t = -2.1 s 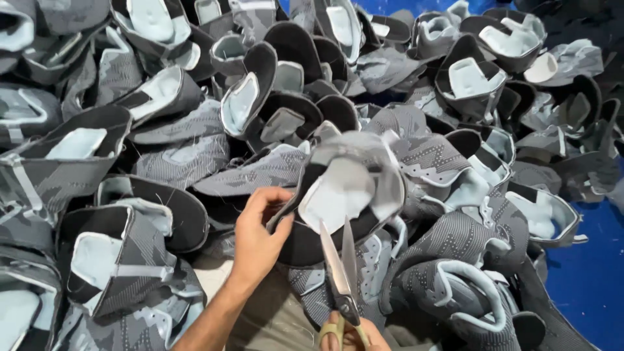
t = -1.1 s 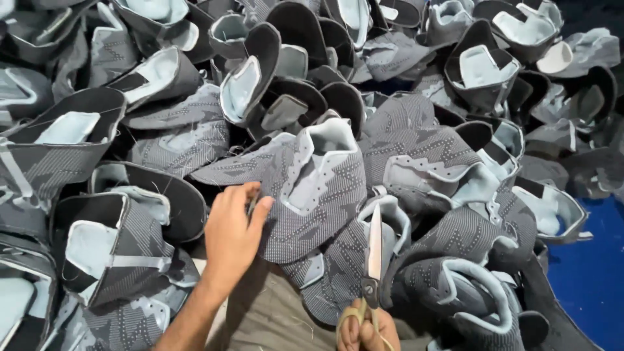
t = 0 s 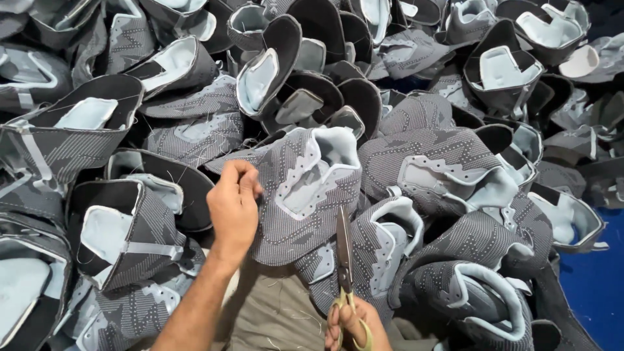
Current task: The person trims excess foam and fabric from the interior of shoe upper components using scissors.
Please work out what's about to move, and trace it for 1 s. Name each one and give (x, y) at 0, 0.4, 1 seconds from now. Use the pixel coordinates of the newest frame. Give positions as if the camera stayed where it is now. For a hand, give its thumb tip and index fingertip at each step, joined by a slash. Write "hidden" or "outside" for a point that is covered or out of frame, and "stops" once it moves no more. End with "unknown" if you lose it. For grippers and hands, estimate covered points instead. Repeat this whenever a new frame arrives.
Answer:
scissors with yellow handles: (345, 281) (331, 283) (335, 281)
gray knit shoe upper: (304, 195) (293, 178) (304, 195)
left hand: (253, 171)/(255, 174) (286, 175)/(285, 180) (251, 180)/(252, 171)
right hand: (346, 307)/(336, 321) (325, 317)/(325, 322) (326, 308)/(325, 324)

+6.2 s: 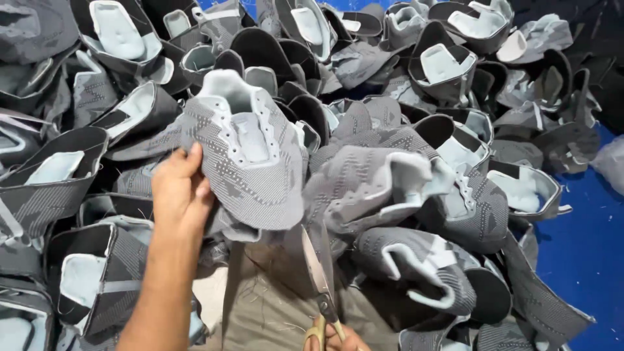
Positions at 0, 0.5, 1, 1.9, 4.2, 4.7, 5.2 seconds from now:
scissors with yellow handles: hidden hidden (333, 270) (302, 253) (303, 278) (375, 295) (333, 288)
gray knit shoe upper: (244, 154) (249, 164) (256, 160) (258, 142) (211, 151) (289, 185) (295, 192)
left hand: (194, 144)/(200, 142) (192, 184)/(203, 186) (278, 239)/(243, 172) (244, 184)/(236, 178) (217, 215)/(213, 193) (257, 238)/(273, 236) (294, 263)/(291, 248)

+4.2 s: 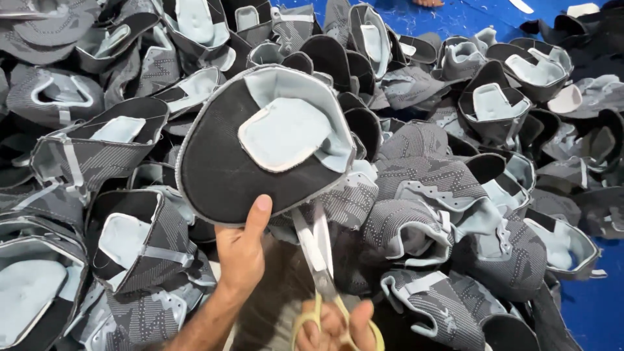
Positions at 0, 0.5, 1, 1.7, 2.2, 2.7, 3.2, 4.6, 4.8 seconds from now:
scissors with yellow handles: (324, 281) (388, 312) (347, 297) (350, 282) (342, 298) (333, 304) (346, 297) (351, 289) (348, 286)
gray knit shoe upper: (265, 144) (326, 189) (335, 194) (330, 201) (332, 201) (330, 206) stops
left hand: (263, 203)/(260, 183) (290, 233)/(304, 234) (325, 261)/(323, 246) (338, 211)/(328, 209) (313, 200)/(305, 200) (358, 206)/(350, 198) (351, 199)/(342, 194) (348, 207)/(340, 203) (336, 205)/(332, 202)
right hand: (366, 308)/(306, 309) (342, 331)/(341, 340) (339, 327)/(337, 342) (375, 317)/(345, 332) (373, 336)/(345, 349) (363, 338)/(337, 350) (375, 341)/(342, 347) (380, 323)/(345, 336) (364, 321)/(338, 336)

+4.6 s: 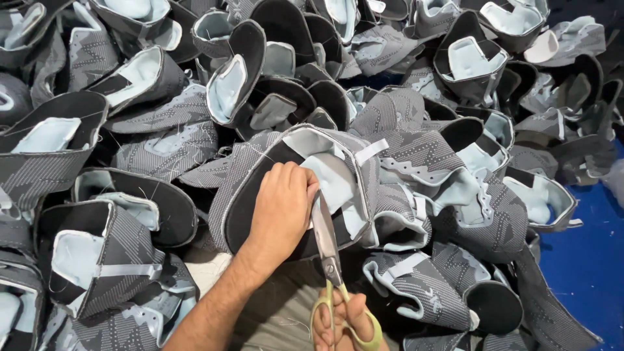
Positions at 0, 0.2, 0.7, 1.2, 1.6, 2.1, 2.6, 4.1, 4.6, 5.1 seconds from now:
scissors with yellow handles: (331, 268) (328, 265) (328, 275) (329, 277) (331, 275) (362, 291) (366, 259) (344, 279) (329, 248) (349, 275)
gray knit shoe upper: (297, 191) (297, 191) (302, 185) (302, 186) (306, 181) (295, 197) (303, 197) (307, 185) (307, 182) (310, 180)
left hand: (320, 187)/(310, 183) (307, 185)/(302, 182) (280, 202)/(278, 192) (223, 144)/(235, 136) (260, 191)/(265, 180) (338, 205)/(316, 145) (339, 224)/(308, 164) (301, 181)/(314, 164) (297, 169)/(299, 165) (276, 169)/(247, 142)
right hand: (361, 301)/(328, 315) (345, 299)/(321, 315) (344, 317)/(324, 327) (340, 319)/(325, 326) (341, 317)/(325, 324) (344, 321)/(349, 322) (350, 294)/(387, 287) (330, 314)/(334, 310) (350, 280)/(321, 297) unknown

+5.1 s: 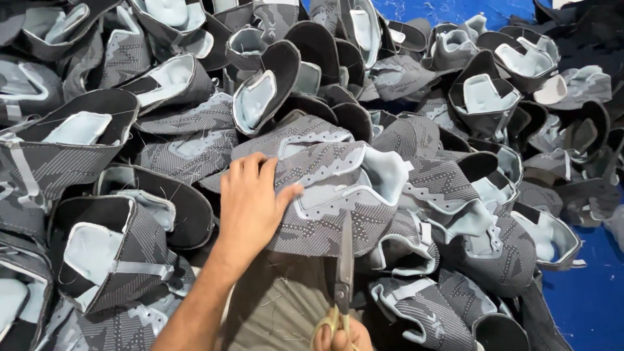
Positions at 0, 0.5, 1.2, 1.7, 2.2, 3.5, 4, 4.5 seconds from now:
scissors with yellow handles: (354, 297) (365, 318) (357, 303) (333, 322) (328, 329) hidden hidden (368, 304)
gray knit shoe upper: (327, 198) (336, 206) (339, 197) (337, 207) (341, 197) (333, 205) (314, 234) (295, 251)
left hand: (296, 184)/(271, 156) (334, 279)/(343, 258) (314, 214)/(325, 201) (305, 260)/(312, 233) (296, 243)/(296, 235) (300, 192)/(294, 169) (270, 213)/(264, 193) (263, 213)/(272, 187)

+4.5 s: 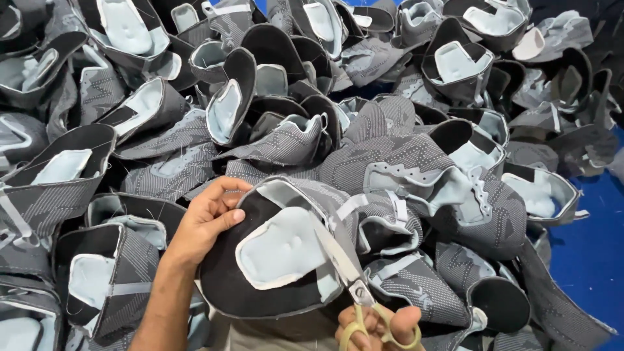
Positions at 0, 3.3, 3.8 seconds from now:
gray knit shoe upper: (281, 249) (258, 207) hidden
gray knit shoe upper: (390, 224) (390, 224) (348, 161)
left hand: (244, 216)/(249, 190) (361, 253)/(349, 195) (346, 173)/(294, 115)

